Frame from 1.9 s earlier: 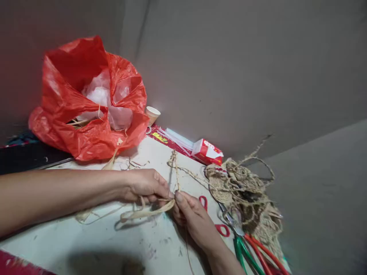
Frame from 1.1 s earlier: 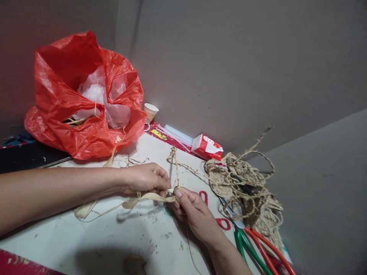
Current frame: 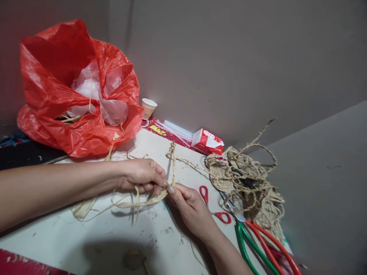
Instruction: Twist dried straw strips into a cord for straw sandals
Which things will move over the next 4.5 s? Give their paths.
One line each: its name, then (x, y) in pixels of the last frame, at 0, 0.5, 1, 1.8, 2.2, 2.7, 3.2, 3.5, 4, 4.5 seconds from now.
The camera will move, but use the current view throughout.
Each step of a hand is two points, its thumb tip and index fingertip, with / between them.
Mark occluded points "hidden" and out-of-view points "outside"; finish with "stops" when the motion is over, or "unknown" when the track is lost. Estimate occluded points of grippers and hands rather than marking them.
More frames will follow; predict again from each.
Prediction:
left hand: (172, 187)/(164, 186) (172, 184)/(170, 192) (169, 187)/(169, 188) (168, 206)/(182, 174) (169, 186)/(176, 177) (165, 187)/(164, 196) (173, 194)/(166, 201) (171, 195)/(165, 199) (163, 195)/(157, 197) (174, 198)/(167, 203)
right hand: (168, 187)/(175, 204) (171, 184)/(172, 201) (169, 187)/(170, 203) (170, 187)/(174, 207) (174, 186)/(172, 199) (170, 190)/(172, 205) (168, 195)/(161, 205) (168, 196)/(164, 205) (171, 196)/(179, 213) (165, 206)/(166, 220)

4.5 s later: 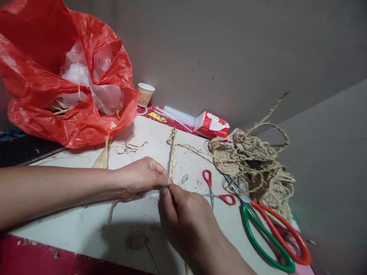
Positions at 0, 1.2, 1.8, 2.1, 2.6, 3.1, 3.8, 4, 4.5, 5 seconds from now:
left hand: (173, 183)/(166, 187) (171, 178)/(167, 186) (154, 193)/(162, 192) (155, 213)/(161, 212) (169, 171)/(171, 177) (167, 182)/(169, 194) (166, 182)/(159, 190) (169, 184)/(163, 195) (174, 187)/(165, 192) (177, 183)/(167, 190)
right hand: (165, 191)/(167, 204) (173, 173)/(186, 191) (168, 177)/(176, 198) (167, 176)/(169, 193) (170, 174)/(173, 190) (169, 184)/(171, 196) (172, 187)/(179, 204) (167, 185)/(165, 202) (164, 198)/(161, 205) (185, 195)/(187, 212)

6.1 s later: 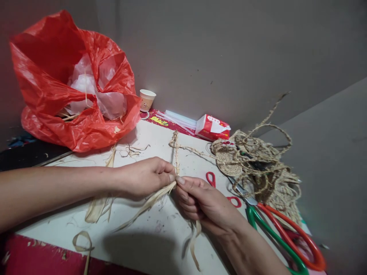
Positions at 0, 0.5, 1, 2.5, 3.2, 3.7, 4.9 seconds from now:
left hand: (177, 180)/(173, 191) (163, 195)/(164, 194) (180, 263)/(163, 274) (172, 184)/(166, 197) (171, 186)/(161, 191) (172, 191)/(166, 193) (181, 187)/(177, 195)
right hand: (177, 178)/(187, 199) (170, 178)/(183, 200) (180, 172)/(183, 188) (170, 187)/(170, 200) (170, 190)/(180, 208) (168, 203)/(166, 212) (177, 178)/(189, 201)

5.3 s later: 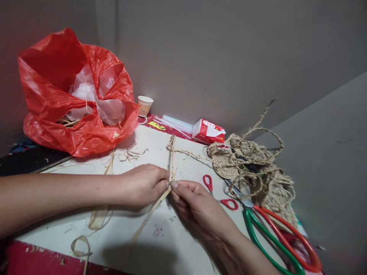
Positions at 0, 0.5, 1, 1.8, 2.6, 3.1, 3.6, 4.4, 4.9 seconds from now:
braided straw cord: (173, 167) (168, 168) (168, 169) (177, 169) (179, 179) (180, 177) (179, 169) (186, 162) (185, 164)
wide dried straw strip: (99, 215) (99, 215) (99, 215) (99, 215) (99, 215) (96, 200) (93, 186) (166, 204) (172, 227)
narrow curled straw strip: (86, 254) (86, 254) (86, 254) (86, 254) (88, 256) (16, 182) stops
left hand: (170, 184)/(163, 195) (156, 208)/(156, 207) (152, 241)/(154, 240) (173, 169)/(163, 177) outside unknown
right hand: (170, 180)/(181, 202) (163, 187)/(172, 207) (167, 182)/(169, 197) (178, 176)/(179, 192) (174, 178)/(175, 186) (177, 178)/(177, 185) (184, 172)/(185, 181) (194, 168)/(185, 181) (183, 172)/(178, 185)

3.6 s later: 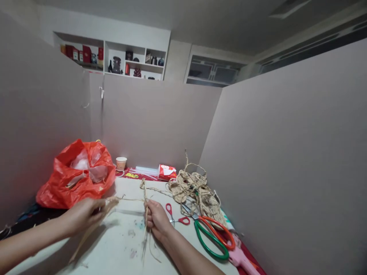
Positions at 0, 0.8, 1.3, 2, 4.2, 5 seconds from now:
wide dried straw strip: (97, 218) (144, 232) (149, 247) (148, 249) (80, 228) (93, 211)
left hand: (111, 214)/(101, 218) (139, 227)/(138, 229) (144, 218)/(144, 217) (145, 220)/(144, 222) (103, 193)/(102, 192) (143, 208)/(139, 218)
right hand: (147, 199)/(151, 207) (154, 197)/(152, 208) (147, 200)/(147, 211) (147, 202)/(146, 213) (149, 195)/(150, 204) (138, 211)/(142, 221)

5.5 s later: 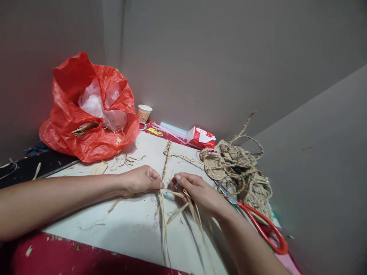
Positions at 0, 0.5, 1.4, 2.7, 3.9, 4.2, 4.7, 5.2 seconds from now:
left hand: (173, 187)/(157, 190) (171, 187)/(155, 189) (173, 184)/(160, 189) (172, 189)/(164, 194) (170, 190)/(167, 197) (170, 189)/(168, 195) (171, 188)/(166, 191) (173, 187)/(166, 189)
right hand: (175, 175)/(174, 189) (196, 213)/(202, 228) (171, 198)/(172, 202) (167, 189)/(174, 204) (166, 196)/(165, 212) (165, 197)/(163, 204) (155, 237)/(148, 237) (178, 189)/(170, 187)

